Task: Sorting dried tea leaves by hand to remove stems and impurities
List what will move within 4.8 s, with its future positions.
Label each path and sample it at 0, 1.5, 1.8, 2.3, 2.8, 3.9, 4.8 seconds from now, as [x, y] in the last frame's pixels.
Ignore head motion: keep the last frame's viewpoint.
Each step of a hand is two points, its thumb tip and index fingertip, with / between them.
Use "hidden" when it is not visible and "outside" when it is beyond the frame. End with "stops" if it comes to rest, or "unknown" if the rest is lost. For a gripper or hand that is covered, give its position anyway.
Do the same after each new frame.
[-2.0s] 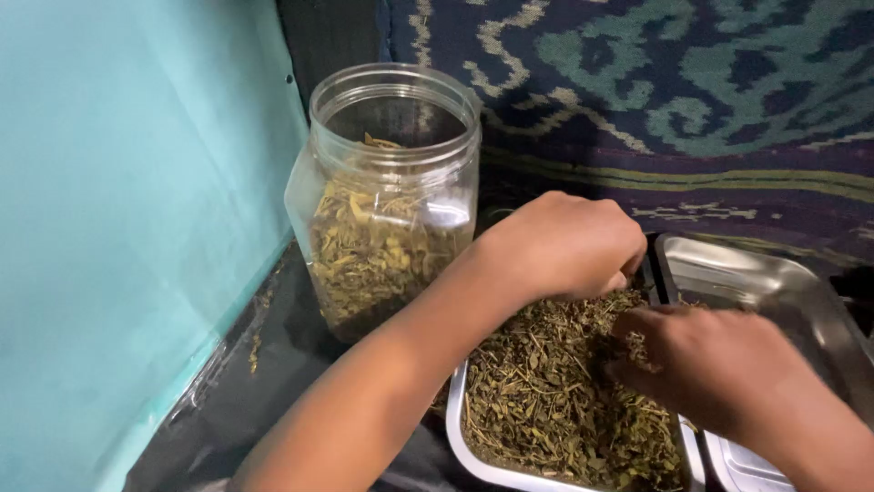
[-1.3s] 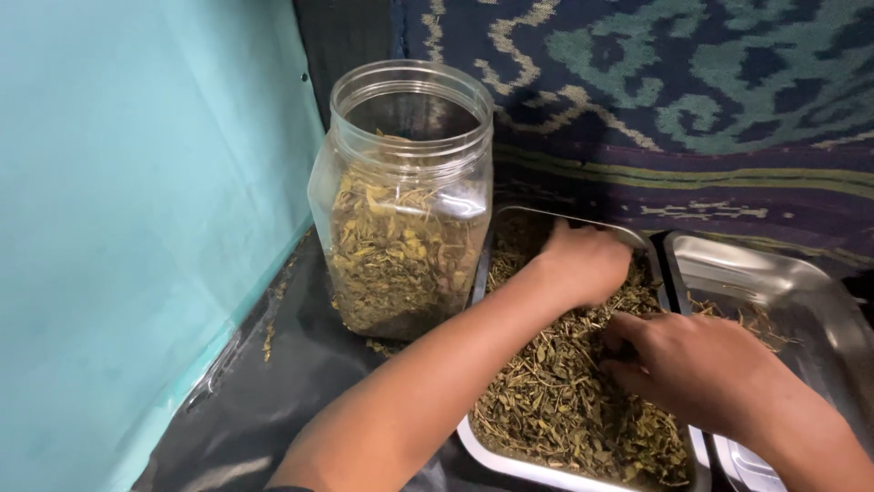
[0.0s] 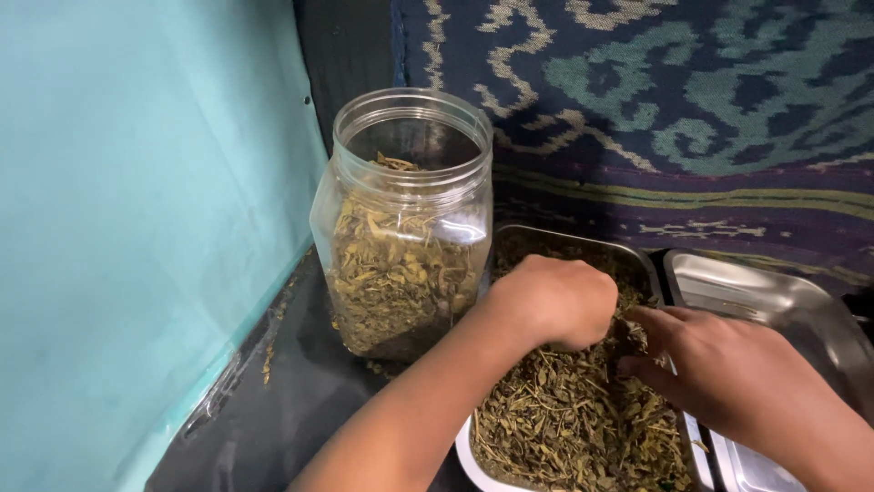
left hand: [588, 314]/[584, 324] [559, 283]/[569, 292] [558, 284]/[570, 293] [568, 291]/[571, 301] [574, 282]/[580, 296] [567, 285]/[567, 302] [573, 293]/[587, 306]
right hand: [627, 370]/[629, 316] [598, 372]/[596, 355] [645, 358]/[648, 352] [590, 373]/[568, 336] [576, 379]/[589, 366] [771, 332]/[776, 314] [649, 356]/[609, 303]

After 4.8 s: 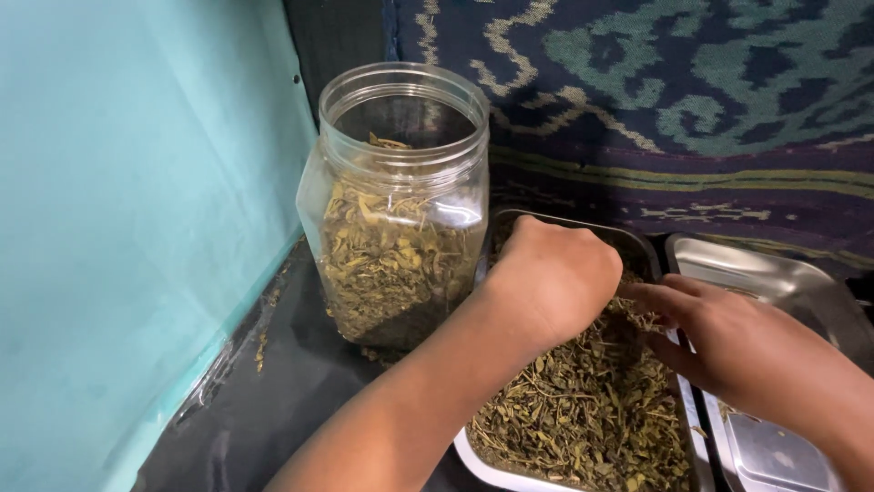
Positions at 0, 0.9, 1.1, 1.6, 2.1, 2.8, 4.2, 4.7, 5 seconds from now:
left hand: [573, 280]/[587, 294] [589, 276]/[599, 290] [587, 275]/[599, 290] [570, 273]/[585, 298] [576, 279]/[587, 296] [553, 273]/[561, 284] [586, 267]/[597, 297] [578, 274]/[585, 295] [613, 313]/[592, 295]
right hand: [650, 343]/[609, 290] [618, 325]/[620, 318] [627, 313]/[628, 311] [750, 326]/[754, 327] [665, 344]/[638, 299] [727, 335]/[742, 312] [712, 304]/[698, 317] [623, 358]/[622, 313] [608, 359]/[594, 332]

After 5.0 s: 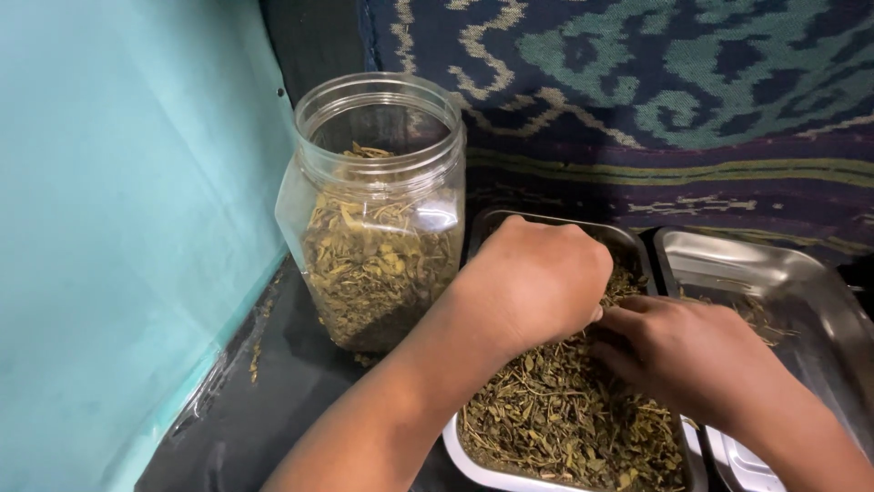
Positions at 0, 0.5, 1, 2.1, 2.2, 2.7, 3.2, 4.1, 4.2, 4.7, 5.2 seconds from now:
dried tea sprig with leaves: hidden hidden hidden [628, 288] [628, 289] [627, 297] [617, 291] [617, 296] [617, 296] [618, 301] [609, 307]
left hand: [598, 309]/[578, 292] [565, 279]/[573, 307] [588, 277]/[594, 296] [581, 263]/[590, 291] [579, 262]/[587, 289] [586, 266]/[594, 296] [570, 267]/[578, 295] [574, 268]/[585, 289] [572, 265]/[586, 290] [570, 275]/[581, 297] [561, 274]/[574, 290]
right hand: [598, 355]/[585, 328] [616, 320]/[612, 297] [618, 314]/[638, 318] [637, 306]/[637, 298] [637, 306]/[637, 300] [633, 312]/[651, 320] [628, 314]/[629, 306] [629, 314]/[632, 311] [627, 315]/[629, 307] [622, 318]/[639, 333] [624, 327]/[621, 326]

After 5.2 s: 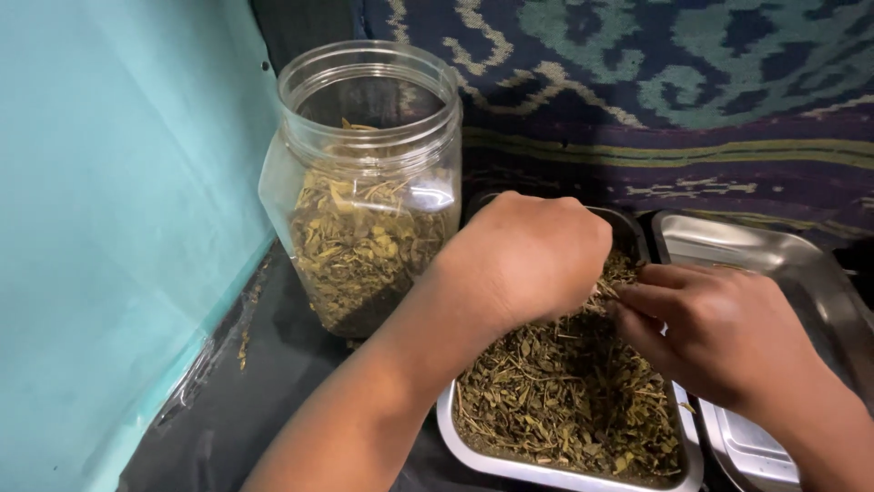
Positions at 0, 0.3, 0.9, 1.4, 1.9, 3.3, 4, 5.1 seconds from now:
dried tea sprig with leaves: [608, 291] [609, 292] [642, 284] [643, 284] [650, 279] [666, 264] [655, 268] hidden
left hand: [559, 258]/[572, 274] [551, 253]/[562, 275] [547, 247]/[562, 290] [626, 290]/[583, 284] [605, 75]/[573, 149] [661, 271]/[619, 272] [635, 257]/[610, 256] [610, 52]/outside
right hand: [623, 312]/[619, 311] [627, 314]/[621, 305] [653, 303]/[662, 301] [657, 308]/[655, 290] [655, 303]/[653, 286] [660, 296]/[672, 280] [670, 286]/[673, 262] [608, 348]/[596, 325]

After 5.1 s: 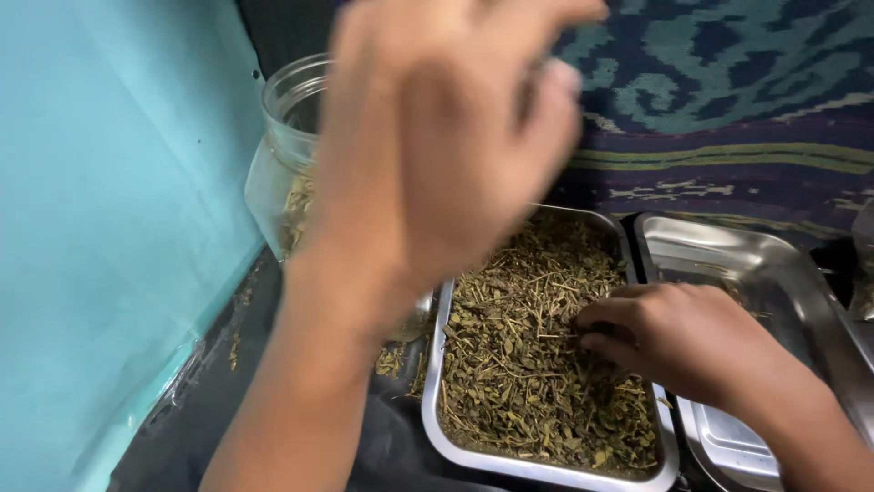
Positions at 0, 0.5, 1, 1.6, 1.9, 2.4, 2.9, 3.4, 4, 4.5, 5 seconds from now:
small dried tea twig: hidden hidden [650, 285] [679, 256] hidden hidden hidden hidden hidden hidden hidden
left hand: [563, 67]/[586, 10] [583, 288]/[584, 296] [613, 272]/[610, 290] [634, 251]/[622, 269] [645, 274]/[620, 298] [543, 236]/[552, 270] [525, 235]/[538, 260] [509, 251]/[508, 264] [541, 236]/[529, 266] [399, 99]/[391, 134] [575, 259]/[573, 277]
right hand: [589, 346]/[578, 325] [615, 324]/[641, 325] [641, 297]/[655, 288] [662, 295]/[671, 262] [681, 295]/[681, 301] [618, 372]/[604, 346] [658, 343]/[661, 331] [636, 340]/[641, 304] [616, 333]/[621, 294] [617, 332]/[627, 306] [608, 344]/[603, 311]

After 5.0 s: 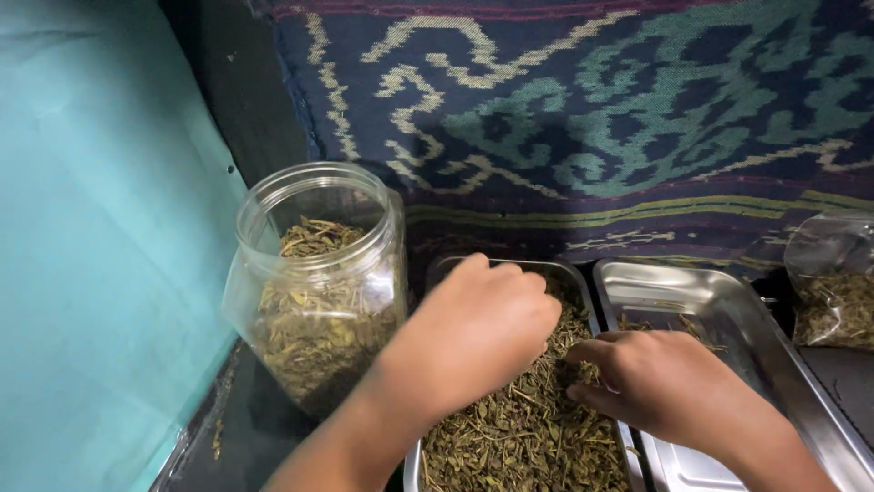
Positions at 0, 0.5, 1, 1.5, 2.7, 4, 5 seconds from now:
left hand: [530, 326]/[530, 342] [503, 330]/[507, 349] [513, 339]/[514, 358] [384, 197]/[369, 217] [498, 328]/[507, 344] [552, 342]/[545, 348] [493, 317]/[497, 332]
right hand: [576, 395]/[570, 362] [566, 398]/[561, 371] [567, 400]/[564, 369] [566, 400]/[562, 370] [574, 400]/[574, 388] [580, 368]/[574, 357] [664, 332]/[679, 304]

